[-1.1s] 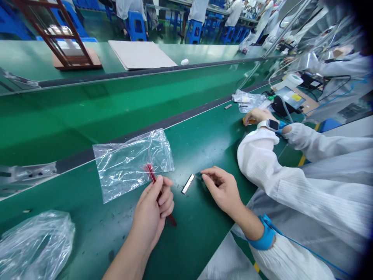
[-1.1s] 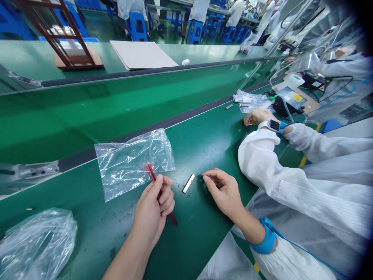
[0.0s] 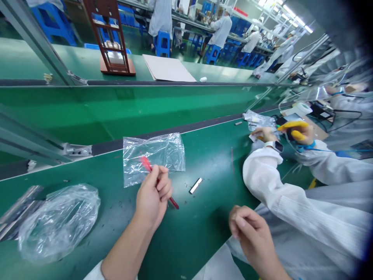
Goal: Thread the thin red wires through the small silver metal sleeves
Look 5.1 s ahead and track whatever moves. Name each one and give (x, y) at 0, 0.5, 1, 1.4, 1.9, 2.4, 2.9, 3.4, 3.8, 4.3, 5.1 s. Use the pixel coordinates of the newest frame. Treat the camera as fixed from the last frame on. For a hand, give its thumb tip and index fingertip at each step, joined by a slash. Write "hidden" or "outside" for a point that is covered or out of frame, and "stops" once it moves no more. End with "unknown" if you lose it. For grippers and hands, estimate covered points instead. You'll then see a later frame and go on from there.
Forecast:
bundle of thin red wires: (159, 182) (175, 189) (177, 189) (180, 188) (185, 197) (186, 197) (178, 191) (174, 188) stops
single thin red wire: (232, 167) hidden hidden hidden hidden (269, 149) hidden hidden hidden hidden (222, 155)
left hand: (160, 163)/(168, 173) (191, 179)/(193, 190) (189, 177)/(191, 195) (191, 181)/(193, 198) (202, 191)/(195, 205) (207, 194)/(192, 207) (188, 178)/(188, 191) (179, 168)/(183, 181) stops
right hand: (236, 216)/(235, 228) (192, 206)/(193, 215) (196, 203)/(196, 214) (192, 207)/(190, 214) (206, 192)/(202, 198) (206, 188)/(201, 197) (214, 183)/(211, 191) (209, 178)/(208, 184) (207, 179)/(204, 184) (206, 180)/(202, 184) (206, 177)/(203, 181)

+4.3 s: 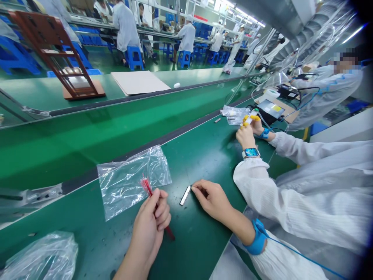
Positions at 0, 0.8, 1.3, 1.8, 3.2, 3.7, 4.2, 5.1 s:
bundle of thin red wires: (157, 208) (157, 208) (156, 207) (156, 207) (149, 208) (128, 207) (163, 213) (160, 213)
left hand: (160, 186)/(166, 197) (161, 186)/(166, 196) (157, 185)/(163, 195) (154, 187)/(163, 195) (143, 189)/(152, 196) (125, 188)/(132, 195) (178, 203)/(183, 207) (174, 199)/(176, 209)
right hand: (193, 188)/(191, 193) (193, 185)/(191, 189) (200, 185)/(199, 185) (199, 193)/(186, 186) (178, 238)/(183, 249) (220, 225)/(219, 233) (188, 225)/(189, 234) (185, 227)/(187, 236)

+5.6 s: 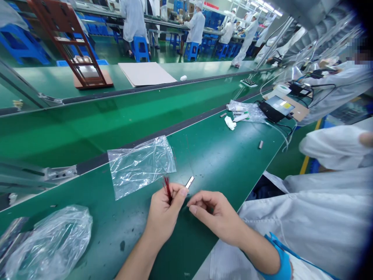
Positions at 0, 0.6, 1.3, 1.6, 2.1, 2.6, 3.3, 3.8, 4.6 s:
bundle of thin red wires: (170, 198) (177, 207) (178, 203) (178, 202) (162, 189) (158, 187) (159, 187) (158, 188) (167, 191)
left hand: (186, 187)/(184, 199) (197, 199)/(193, 213) (196, 198)/(191, 213) (197, 197)/(190, 213) (168, 174)/(175, 185) (163, 171)/(165, 180) (164, 172)/(166, 180) (160, 171)/(166, 179) (163, 172)/(171, 182)
right hand: (188, 205)/(188, 212) (200, 194)/(196, 200) (198, 198)/(197, 202) (199, 200)/(197, 202) (201, 178)/(200, 183) (199, 179)/(197, 183) (197, 179)/(194, 183) (199, 180)/(201, 182) (189, 211)/(189, 218)

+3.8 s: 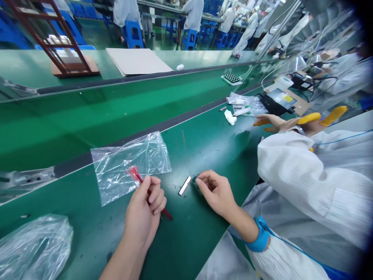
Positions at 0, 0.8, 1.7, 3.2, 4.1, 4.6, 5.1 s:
bundle of thin red wires: (150, 193) (160, 197) (153, 196) (153, 198) (161, 197) (178, 201) (157, 196)
left hand: (152, 173)/(159, 182) (155, 175)/(165, 186) (146, 176)/(157, 185) (172, 183)/(176, 190) (176, 186)/(181, 185) (195, 195)/(196, 208) (167, 179)/(168, 187)
right hand: (197, 180)/(198, 183) (185, 216)/(185, 224) (182, 221)/(182, 214) (184, 202)/(183, 209) (197, 191)/(195, 196) (198, 190)/(195, 193) (201, 181)/(201, 186)

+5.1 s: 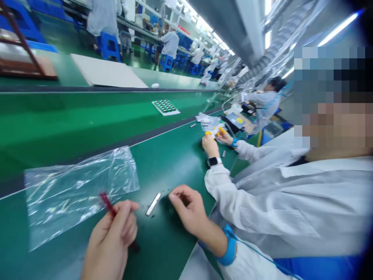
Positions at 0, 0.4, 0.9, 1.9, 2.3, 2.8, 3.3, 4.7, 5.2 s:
bundle of thin red wires: (118, 221) (111, 219) (110, 219) (111, 218) (111, 219) (112, 218) (112, 217) (108, 223) (104, 223)
left hand: (132, 199)/(134, 208) (120, 194)/(125, 203) (118, 195)/(125, 203) (119, 195)/(123, 205) (118, 195)/(125, 203) (119, 196)/(123, 205) (121, 194)/(124, 204) (108, 197)/(116, 205) (110, 194)/(116, 204)
right hand: (170, 196)/(170, 202) (166, 195)/(165, 201) (166, 195)/(165, 202) (165, 197)/(163, 203) (164, 197)/(160, 203) (162, 200)/(164, 199) (158, 198)/(161, 200) (142, 250)/(140, 255) (144, 248)/(141, 252)

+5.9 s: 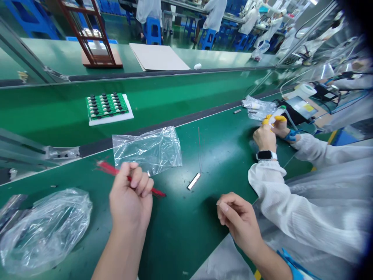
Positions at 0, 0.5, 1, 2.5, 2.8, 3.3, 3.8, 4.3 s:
bundle of thin red wires: (131, 179) (174, 186) (175, 188) (183, 189) (170, 185) stops
single thin red wire: hidden hidden hidden (188, 155) (204, 153) stops
left hand: (134, 161)/(139, 168) (191, 178)/(195, 180) (192, 178)/(196, 184) (196, 177)/(197, 189) (176, 166)/(180, 175) (175, 167)/(178, 176) (174, 167)/(178, 176) (178, 167)/(179, 175)
right hand: (221, 202)/(219, 209) (200, 190)/(198, 199) (201, 193)/(196, 193) (206, 179)/(206, 184) (205, 177)/(203, 181) (204, 177)/(201, 180) stops

